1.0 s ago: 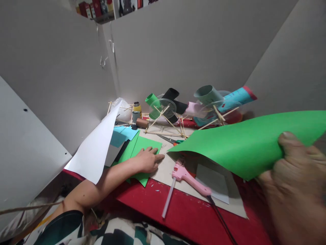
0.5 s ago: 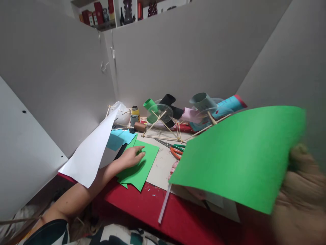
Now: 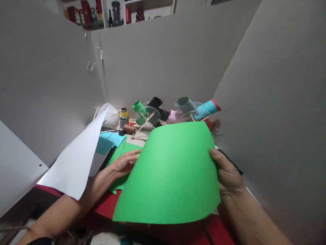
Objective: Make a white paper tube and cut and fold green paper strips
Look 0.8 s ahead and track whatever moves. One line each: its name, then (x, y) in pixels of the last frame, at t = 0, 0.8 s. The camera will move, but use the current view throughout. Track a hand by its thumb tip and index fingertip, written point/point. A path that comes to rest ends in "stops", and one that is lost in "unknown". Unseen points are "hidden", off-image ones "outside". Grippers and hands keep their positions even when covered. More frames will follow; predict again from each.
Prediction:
large green paper sheet: (171, 174) (165, 179)
left hand: (142, 158)/(146, 153) (149, 142)/(150, 130)
right hand: (207, 148)/(199, 152) (182, 164)/(177, 162)

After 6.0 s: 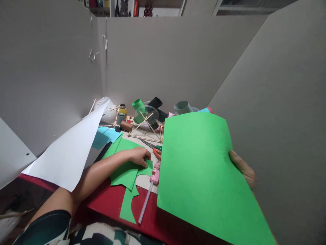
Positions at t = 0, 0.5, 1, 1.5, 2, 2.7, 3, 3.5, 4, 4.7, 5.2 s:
large green paper sheet: hidden hidden (172, 187) (170, 192) (170, 192) (144, 185) (146, 188) (153, 186) (139, 162) (122, 180) (122, 180)
green paper scrap with curved cutouts: (133, 187) (145, 160) (138, 181) (146, 188) (148, 189) (158, 174) (160, 177) (173, 175) (172, 186) (163, 175) (164, 175)
left hand: (146, 168)/(148, 163) (147, 135)/(145, 137) (138, 135)/(141, 133) (155, 158)/(159, 156) (159, 164)/(161, 156) (131, 149)/(128, 143) (130, 149)/(128, 147) (134, 139)/(135, 138) (125, 125)/(123, 125) (185, 148)/(183, 152) (162, 158)/(166, 160)

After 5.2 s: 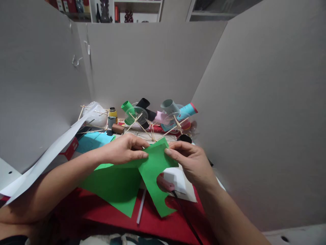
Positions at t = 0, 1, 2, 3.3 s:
large green paper sheet: (116, 184) (116, 184) (116, 184) (124, 159)
green paper scrap with curved cutouts: (154, 174) (158, 175) (158, 176) (137, 126)
left hand: (150, 157)/(155, 159) (152, 156)/(141, 165) (148, 164)/(146, 166) (109, 128)/(106, 130)
right hand: (165, 150)/(168, 152) (179, 150)/(180, 156) (178, 150)/(177, 157) (171, 138)/(173, 128)

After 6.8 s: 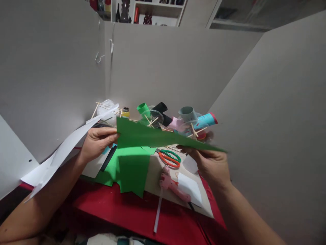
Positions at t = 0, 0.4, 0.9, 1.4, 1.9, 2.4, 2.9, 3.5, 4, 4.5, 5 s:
large green paper sheet: (155, 137) (138, 182) (133, 178) (134, 163) (133, 165) (129, 168) (127, 169) (131, 165) (129, 161) (130, 162) (141, 166)
pink hot glue gun: (171, 184) (171, 184) (171, 184) hidden hidden hidden hidden (170, 182) (226, 202) (211, 189) (208, 191)
left hand: (119, 136)/(121, 135) (103, 183)/(113, 179) unknown
right hand: (184, 149)/(181, 148) (166, 187)/(158, 183) (162, 188)/(155, 189) (157, 178)/(162, 184) (153, 173)/(156, 176) (149, 172)/(153, 173) (149, 173)/(154, 174) (180, 195)/(176, 182) (238, 224)/(222, 212) (220, 198)/(209, 198) (216, 201)/(210, 191)

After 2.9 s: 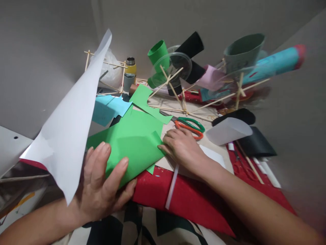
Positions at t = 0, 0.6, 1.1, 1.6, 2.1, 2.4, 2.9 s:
large green paper sheet: (131, 144) (136, 139) (133, 135) (134, 136) (149, 141) (157, 147) (151, 160)
pink hot glue gun: hidden (186, 155) (278, 189) (246, 166) (242, 168) stops
left hand: (128, 177)/(131, 161) (127, 167)/(133, 151) (129, 160)/(130, 147) (128, 160)/(130, 147) (128, 159)/(144, 150) (135, 164)/(150, 152) (119, 186)/(126, 172)
right hand: (159, 145)/(165, 146) (197, 170)/(194, 156) (296, 221)/(261, 196) (260, 178)/(240, 175) (257, 184)/(245, 168) (196, 179)/(188, 175) (191, 190)/(182, 185)

